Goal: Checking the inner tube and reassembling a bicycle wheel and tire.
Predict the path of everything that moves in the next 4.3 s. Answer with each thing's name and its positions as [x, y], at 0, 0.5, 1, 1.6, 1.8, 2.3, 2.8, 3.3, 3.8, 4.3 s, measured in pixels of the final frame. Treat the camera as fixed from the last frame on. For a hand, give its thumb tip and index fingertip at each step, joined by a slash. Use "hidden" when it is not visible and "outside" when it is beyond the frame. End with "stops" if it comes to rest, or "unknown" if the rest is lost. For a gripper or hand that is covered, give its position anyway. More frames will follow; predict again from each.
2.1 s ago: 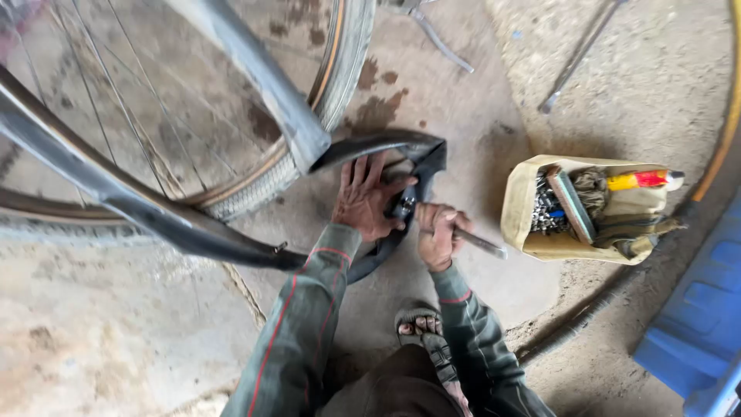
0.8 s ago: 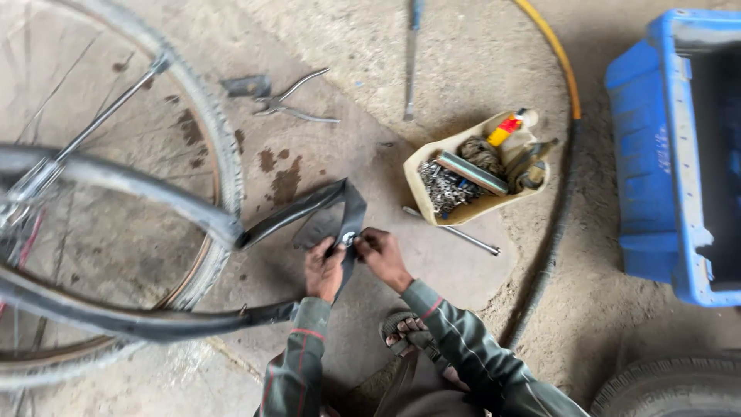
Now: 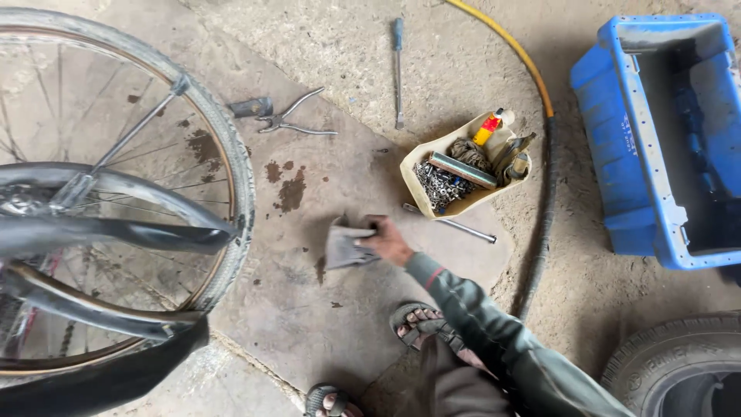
black inner tube: [261, 284] [217, 315] [158, 358] [155, 339] [127, 336] [111, 326] [185, 267] [81, 367] outside outside
grey sandpaper sheet: [348, 246] [475, 152] [368, 190] hidden hidden hidden hidden hidden hidden hidden
bicycle rear wheel with tire: [35, 199] [35, 199] [35, 199] [35, 199] [35, 199] [35, 199] [72, 215] [28, 224] [63, 203] [31, 228]
right hand: [359, 242]/[360, 225] [490, 149]/[501, 140] [258, 295]/[241, 257] [128, 189]/[92, 186] [77, 178]/[65, 158] [98, 277]/[41, 256] [208, 260]/[182, 241] [176, 291]/[142, 273] [222, 297]/[216, 276] [190, 209]/[154, 175]

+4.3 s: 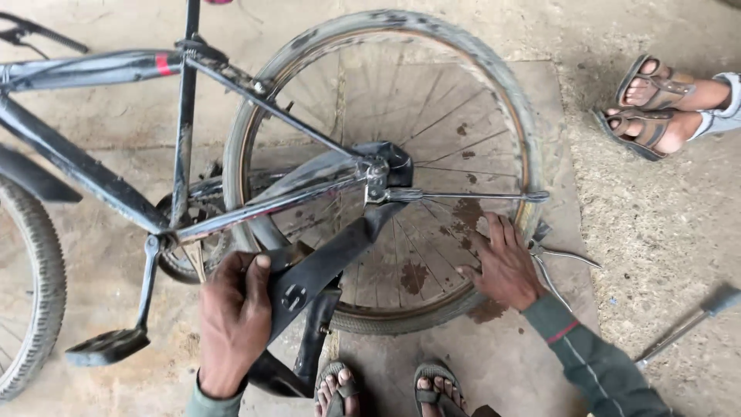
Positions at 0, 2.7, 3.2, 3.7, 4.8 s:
black inner tube: [307, 284] [347, 309] [406, 314] [382, 347] [362, 349]
small rubber strip with a hole: [541, 232] [560, 244] [577, 238] [374, 302] [363, 334]
bicycle rear wheel with tire: [382, 174] [393, 163] stops
left hand: [266, 253]/[269, 270] [281, 316]/[294, 317] [323, 325]/[310, 312] [346, 330]/[347, 331] [343, 332]/[356, 335]
right hand: [461, 268]/[471, 229] [573, 242]/[589, 235] [583, 262]/[596, 273] [391, 306]/[395, 304] [365, 334]/[376, 335]

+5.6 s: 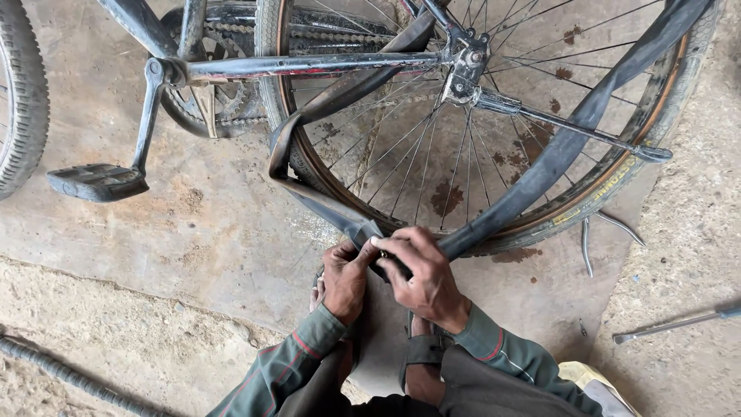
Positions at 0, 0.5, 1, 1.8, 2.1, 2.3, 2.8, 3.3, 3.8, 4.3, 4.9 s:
black inner tube: [376, 257] [375, 256] [386, 257] [427, 199] [422, 204] [449, 198] [452, 201] [459, 190] [462, 189] [464, 188] [471, 197]
small rubber strip with a hole: [373, 241] [378, 246] [382, 242] [416, 168] [408, 179] [439, 189] [424, 186] [429, 177] [419, 178] [422, 180] [431, 186]
bicycle rear wheel with tire: [474, 58] [474, 58] [474, 58] [480, 55] [487, 63] [491, 60] [485, 61] [481, 54] [477, 58] [474, 62] [491, 57]
left hand: [374, 242]/[380, 241] [371, 244]/[376, 248] [372, 240]/[350, 240] [398, 173]/[398, 160] [383, 190]/[383, 177] [416, 226]/[421, 194] [384, 230]/[409, 182] [380, 229]/[409, 179] [381, 226]/[401, 175] [381, 229]/[402, 179] [393, 237]/[411, 185]
right hand: [388, 256]/[391, 239] [390, 256]/[390, 245] [391, 289]/[400, 250] [511, 211]/[515, 213] [512, 219]/[511, 221] [578, 154]/[573, 143] [472, 246]/[473, 245] [423, 256]/[441, 249] [543, 238]/[519, 228] [392, 256]/[411, 249] [482, 248]/[483, 239]

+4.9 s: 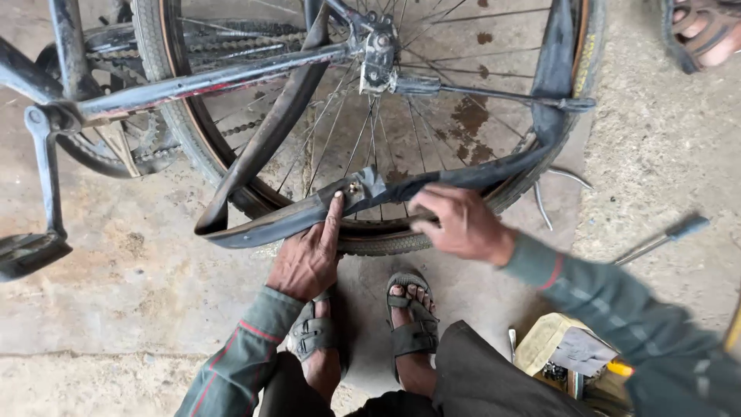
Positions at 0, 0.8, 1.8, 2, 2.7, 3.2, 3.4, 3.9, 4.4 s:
black inner tube: [399, 191] [345, 216] [369, 233] [368, 232] [369, 232] [369, 224] stops
small rubber strip with a hole: [355, 189] [366, 207] hidden hidden hidden hidden hidden hidden hidden
bicycle rear wheel with tire: [381, 44] [381, 44] [370, 51] [368, 53] [363, 46] [363, 40] [367, 44] [366, 42] [363, 39]
left hand: [330, 250]/[333, 194] [346, 245]/[348, 203] [350, 258]/[355, 245] [363, 260]/[356, 247] [367, 265]/[363, 245] [369, 251]/[368, 236] [365, 250]/[369, 236] stops
right hand: [423, 238]/[422, 228] [392, 217]/[394, 220] [408, 269]/[397, 245] [404, 257]/[391, 241] [396, 254]/[388, 242] [388, 249]/[384, 237] [389, 247]/[382, 232] [389, 252]/[380, 232] [387, 245]/[378, 229]

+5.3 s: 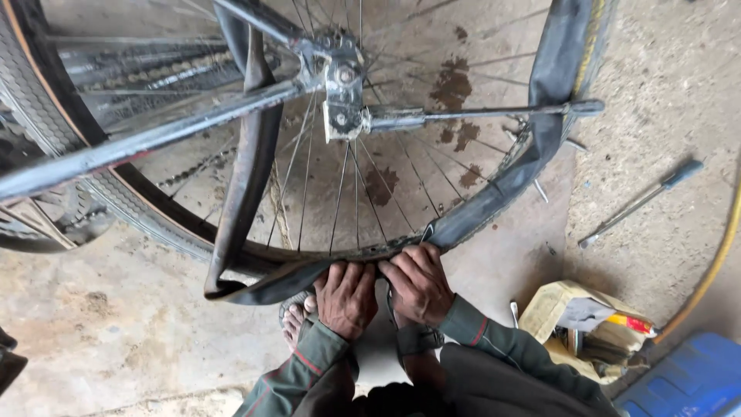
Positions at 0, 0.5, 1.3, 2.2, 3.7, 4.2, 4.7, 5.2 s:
black inner tube: [373, 255] [371, 260] [374, 266] [372, 264] [437, 212] [411, 210] [430, 222] [236, 267]
bicycle rear wheel with tire: [345, 74] [344, 81] [352, 94] [344, 86] [327, 71] [299, 74] [305, 28] [300, 33]
small valve nut: hidden hidden hidden hidden hidden [616, 183] [539, 233] [332, 245]
left hand: [369, 286]/[373, 268] [365, 291]/[367, 275] [366, 290]/[370, 270] [359, 281]/[363, 266] [355, 263]/[356, 256] [339, 261]/[338, 254] [339, 267]/[342, 252] [325, 273]/[325, 258]
right hand: [395, 280]/[384, 265] [391, 284]/[378, 270] [390, 279]/[381, 268] [385, 269]/[380, 268] [456, 274]/[474, 261] [619, 186]/[617, 178] [541, 230]/[547, 229] [342, 236]/[332, 237]

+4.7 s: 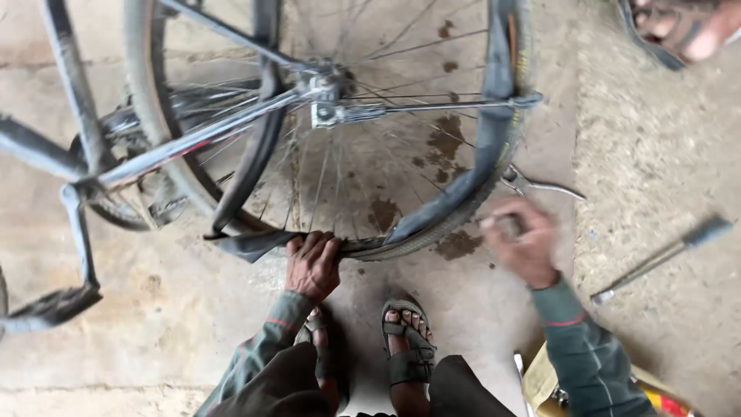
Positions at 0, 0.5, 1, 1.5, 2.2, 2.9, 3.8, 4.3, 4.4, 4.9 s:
black inner tube: [411, 226] [261, 244] [264, 241] [265, 241] [266, 242] [266, 242] [270, 244] stops
bicycle rear wheel with tire: [328, 85] [323, 85] [332, 81] [332, 80] [335, 81] [336, 80] [342, 81] [344, 79] stops
small valve nut: [486, 224] [334, 240] [341, 237] [340, 238] [341, 237] [339, 238] [339, 242] [344, 241] stops
right hand: [490, 222]/[491, 219] [342, 232]/[336, 233] [351, 227]/[340, 231] [347, 232]/[339, 231] [350, 233]/[339, 228] [348, 232]/[335, 220] [349, 234]/[331, 218] [346, 234]/[333, 216] [354, 228]/[340, 215] [347, 234]/[335, 213]

